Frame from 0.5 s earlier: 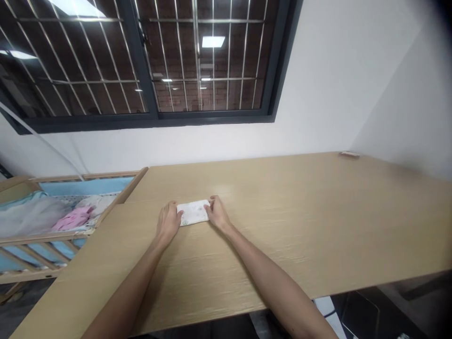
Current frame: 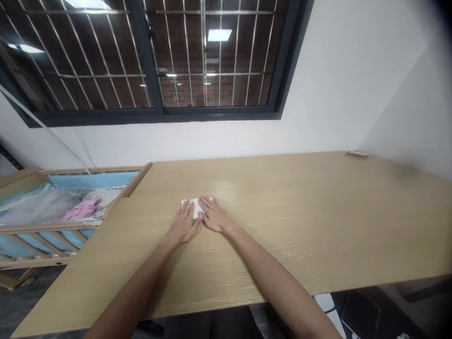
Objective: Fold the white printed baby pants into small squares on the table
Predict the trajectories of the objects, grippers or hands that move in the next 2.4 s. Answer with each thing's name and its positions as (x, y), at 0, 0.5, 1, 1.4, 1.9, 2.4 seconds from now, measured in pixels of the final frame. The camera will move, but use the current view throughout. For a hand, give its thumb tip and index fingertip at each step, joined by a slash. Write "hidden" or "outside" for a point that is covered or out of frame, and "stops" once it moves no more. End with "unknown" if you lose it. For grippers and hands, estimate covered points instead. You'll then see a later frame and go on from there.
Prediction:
left hand: (200, 216)/(193, 202) (195, 219)/(191, 206) (187, 209)/(190, 205) (193, 218)/(191, 210) (188, 217)/(186, 214) (210, 234)/(209, 226)
right hand: (199, 212)/(198, 200) (205, 217)/(202, 200) (209, 200)/(209, 190) (201, 201)/(202, 189) (195, 193)/(196, 187) (188, 218)/(181, 215)

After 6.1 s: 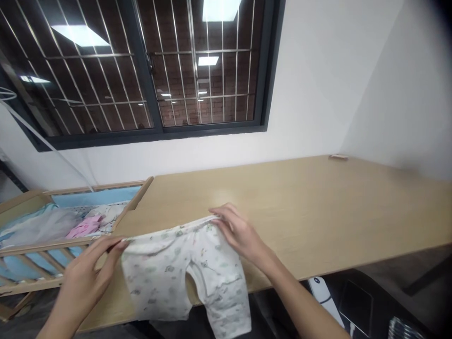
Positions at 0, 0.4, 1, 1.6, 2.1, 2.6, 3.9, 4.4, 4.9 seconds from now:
white printed baby pants: (187, 264) (207, 253) (207, 242) (209, 239) (208, 240) (205, 240) (187, 241) stops
right hand: (216, 222)/(209, 214) (223, 206)/(220, 208) (221, 198)/(218, 198) (220, 199)/(219, 200) (219, 199)/(220, 199) (214, 192)/(217, 190) (162, 275)/(152, 255) (176, 237)/(173, 224) (185, 211)/(183, 203)

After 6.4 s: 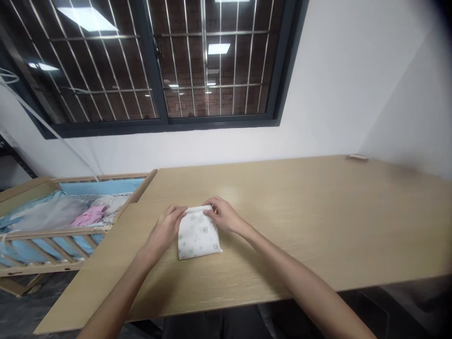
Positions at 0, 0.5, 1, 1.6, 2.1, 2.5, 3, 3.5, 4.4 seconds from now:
white printed baby pants: (198, 233) (203, 229) (199, 227) (199, 227) (198, 227) (201, 230) (201, 219) stops
left hand: (184, 212)/(189, 209) (195, 221)/(193, 215) (211, 263)/(201, 249) (209, 261)/(202, 243) (185, 251)/(191, 248) (188, 252)/(193, 249) (186, 214)/(187, 211) (196, 211)/(191, 200) (200, 223)/(195, 210)
right hand: (205, 210)/(203, 208) (205, 205)/(203, 200) (183, 249)/(174, 240) (190, 214)/(186, 205) (205, 246)/(204, 233) (217, 244)/(213, 244) (213, 206)/(210, 203) (208, 207)/(207, 197) (209, 219)/(206, 205)

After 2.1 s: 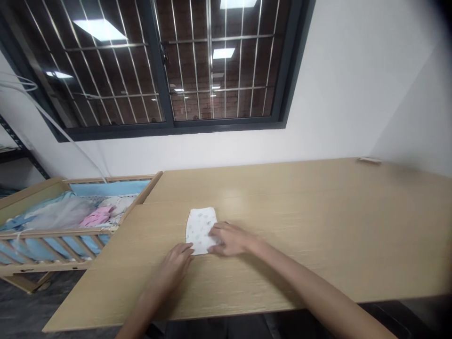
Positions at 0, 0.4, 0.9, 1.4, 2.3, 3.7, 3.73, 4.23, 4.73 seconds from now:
white printed baby pants: (202, 231) (205, 233) (206, 222) stops
left hand: (189, 254)/(195, 252) (192, 256)/(197, 253) (190, 217)/(192, 213) (200, 213)/(195, 203) (204, 226)/(200, 213) (205, 224)/(201, 221) (207, 225)/(204, 222) (221, 243)/(221, 236) (219, 240)/(219, 227)
right hand: (210, 250)/(208, 237) (221, 248)/(218, 248) (217, 209)/(214, 206) (213, 210)/(211, 200) (213, 223)/(211, 208) (207, 202)/(206, 198) (206, 202)/(204, 198) (202, 226)/(194, 223) (207, 207)/(204, 200)

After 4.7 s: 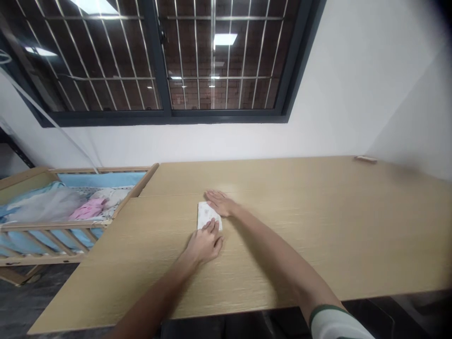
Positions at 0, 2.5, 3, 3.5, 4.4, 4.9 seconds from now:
white printed baby pants: (209, 217) outside (209, 276) (213, 258) (217, 246) (218, 245)
right hand: (207, 202)/(203, 194) (186, 306)/(165, 300) (244, 211)/(237, 209) (233, 206)/(229, 205) (232, 195)/(231, 193) (233, 197)/(232, 194)

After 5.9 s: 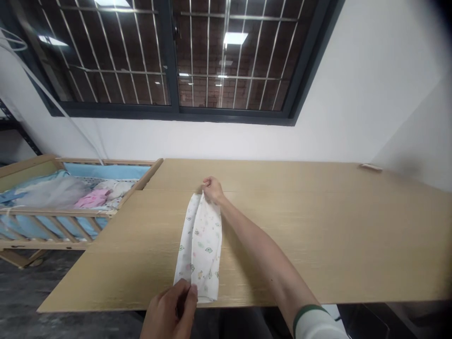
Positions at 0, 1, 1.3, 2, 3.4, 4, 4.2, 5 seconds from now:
white printed baby pants: (201, 245) (198, 240) (198, 240) (198, 240) (205, 234) (202, 220) stops
left hand: (194, 284)/(187, 313) (201, 307)/(202, 283) (200, 309)/(203, 285) (196, 308)/(201, 287) unknown
right hand: (203, 186)/(204, 183) (171, 282)/(158, 257) (180, 248)/(173, 228) (192, 207)/(189, 196) (219, 259)/(214, 260) (210, 199)/(208, 197) (207, 200)/(205, 193) (198, 214)/(191, 204)

